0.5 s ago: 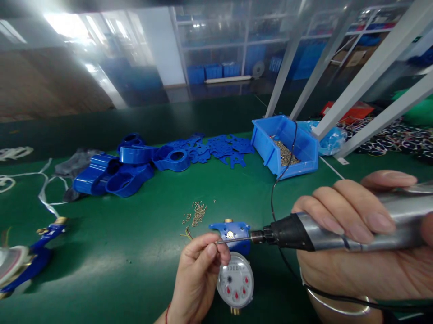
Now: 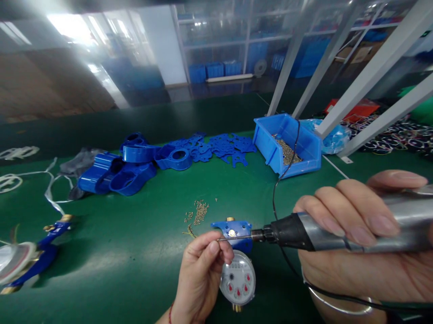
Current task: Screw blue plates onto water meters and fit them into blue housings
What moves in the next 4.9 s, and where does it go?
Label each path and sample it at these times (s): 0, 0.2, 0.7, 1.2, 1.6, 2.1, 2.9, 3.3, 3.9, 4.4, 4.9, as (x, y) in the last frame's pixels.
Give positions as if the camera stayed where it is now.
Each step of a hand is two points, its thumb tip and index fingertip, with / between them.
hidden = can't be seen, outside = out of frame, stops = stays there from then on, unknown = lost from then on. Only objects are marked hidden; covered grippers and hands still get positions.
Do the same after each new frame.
electric screwdriver: hidden hidden (347, 229) (305, 203) (300, 203) (288, 207) (283, 203) (282, 205) (297, 217) (246, 165) (233, 172)
water meter with blue plate: (236, 266) (236, 266) (232, 253) (231, 253) (231, 253) (229, 253) (228, 253) (229, 254) (228, 255) (227, 274) (226, 278)
left hand: (221, 242)/(220, 237) (222, 242)/(219, 223) (266, 302)/(265, 291) (259, 289)/(266, 285) (260, 290)/(264, 285) (259, 291)/(265, 286) (259, 289)/(263, 287) (261, 288)/(263, 287) (263, 288)/(263, 286) (243, 311)/(240, 284) (168, 215)/(166, 206)

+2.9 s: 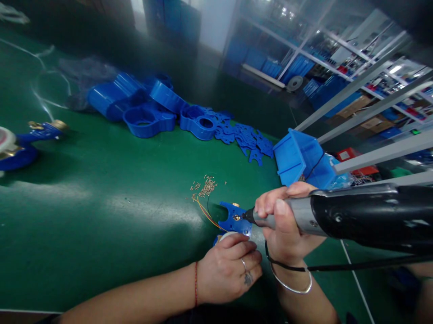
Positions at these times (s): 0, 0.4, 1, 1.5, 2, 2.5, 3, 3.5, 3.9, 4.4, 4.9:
electric screwdriver: (332, 214) (330, 216) (356, 231) (264, 166) (252, 165) (262, 177) stops
water meter with blue plate: (233, 234) (233, 235) (235, 235) (244, 252) stops
blue plastic housing: (198, 121) (198, 121) (198, 121) (198, 121) (198, 121) (199, 125) (190, 188) (161, 170) (186, 181) (189, 185) (196, 186)
left hand: (259, 272)/(262, 272) (261, 272)/(262, 272) (265, 273)/(261, 271) (247, 285)/(256, 264) (193, 176)/(191, 167) (181, 179)/(179, 171) (174, 177)/(194, 182) (138, 157)/(153, 156) (182, 177)/(180, 175) (198, 192)/(177, 179) (213, 208)/(191, 193)
right hand: (272, 200)/(290, 193) (273, 201)/(287, 198) (288, 219)/(324, 178) (261, 173)/(264, 168) (243, 160)/(247, 148) (210, 141)/(213, 122) (208, 221)/(205, 212) (207, 221)/(211, 221) (228, 214)/(220, 219) (228, 215)/(220, 218) (218, 208)/(211, 208)

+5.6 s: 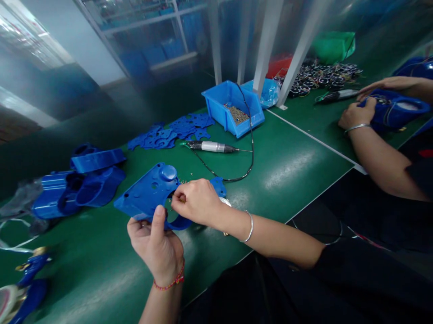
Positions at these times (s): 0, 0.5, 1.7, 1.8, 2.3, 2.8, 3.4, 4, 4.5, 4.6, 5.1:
water meter with blue plate: (221, 198) (221, 198) (221, 198) (221, 198) (221, 198) (221, 198) (221, 198) (221, 198) (219, 216) stops
blue plastic housing: (150, 195) (157, 194) (157, 199) (156, 198) (187, 200) (185, 196) (188, 194) (189, 184) (205, 192) (203, 191) (202, 186)
left hand: (162, 206)/(146, 209) (157, 204)/(149, 208) (177, 210)/(149, 217) (183, 212)/(153, 217) (211, 230)/(197, 219) (180, 192)/(177, 185) (183, 193)/(189, 192) (177, 187)/(178, 195) (177, 197)/(182, 196) (179, 196)/(184, 196) (187, 190)/(189, 188)
right hand: (175, 197)/(177, 200) (175, 197)/(176, 198) (176, 200)/(176, 203) (182, 201)/(179, 193) (207, 162)/(186, 187) (203, 167)/(183, 187) (198, 169)/(182, 187) (211, 156)/(204, 162) (216, 179)/(214, 170) (214, 179)/(212, 171) (217, 178)/(219, 174)

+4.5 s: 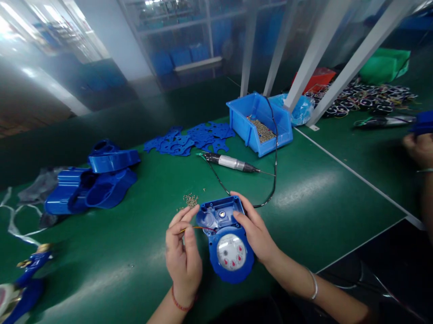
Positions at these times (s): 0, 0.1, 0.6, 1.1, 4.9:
water meter with blue plate: (231, 250) (229, 250) (230, 248) (229, 249) (318, 150)
blue plastic housing: (226, 238) (224, 238) (228, 238) (228, 238) (314, 149)
left hand: (189, 228)/(194, 228) (192, 229)/(197, 230) (201, 220)/(203, 218) (207, 221)/(207, 221) unknown
right hand: (235, 209)/(231, 193) (232, 208)/(229, 194) (237, 209)/(237, 199) (241, 215)/(241, 201) (182, 185)/(180, 182)

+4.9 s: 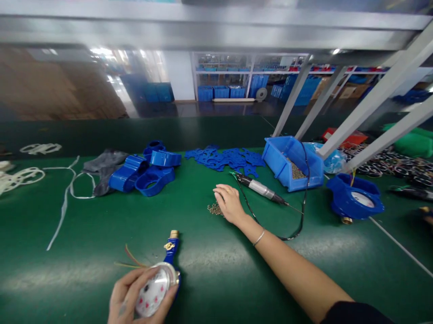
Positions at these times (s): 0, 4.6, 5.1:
right hand: (216, 195)/(213, 191) (309, 218)/(296, 213) (274, 227)/(266, 220)

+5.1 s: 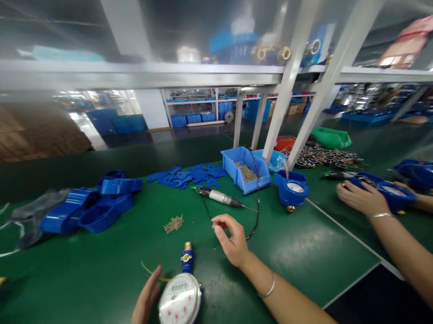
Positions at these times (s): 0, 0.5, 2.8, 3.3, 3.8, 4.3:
water meter with brass fittings: (181, 295) (197, 287) hidden (200, 287) stops
right hand: (216, 228)/(212, 224) (219, 224)/(215, 217) (177, 229)/(178, 231) (177, 232)/(182, 220) (227, 194)/(229, 201) (222, 185)/(223, 183)

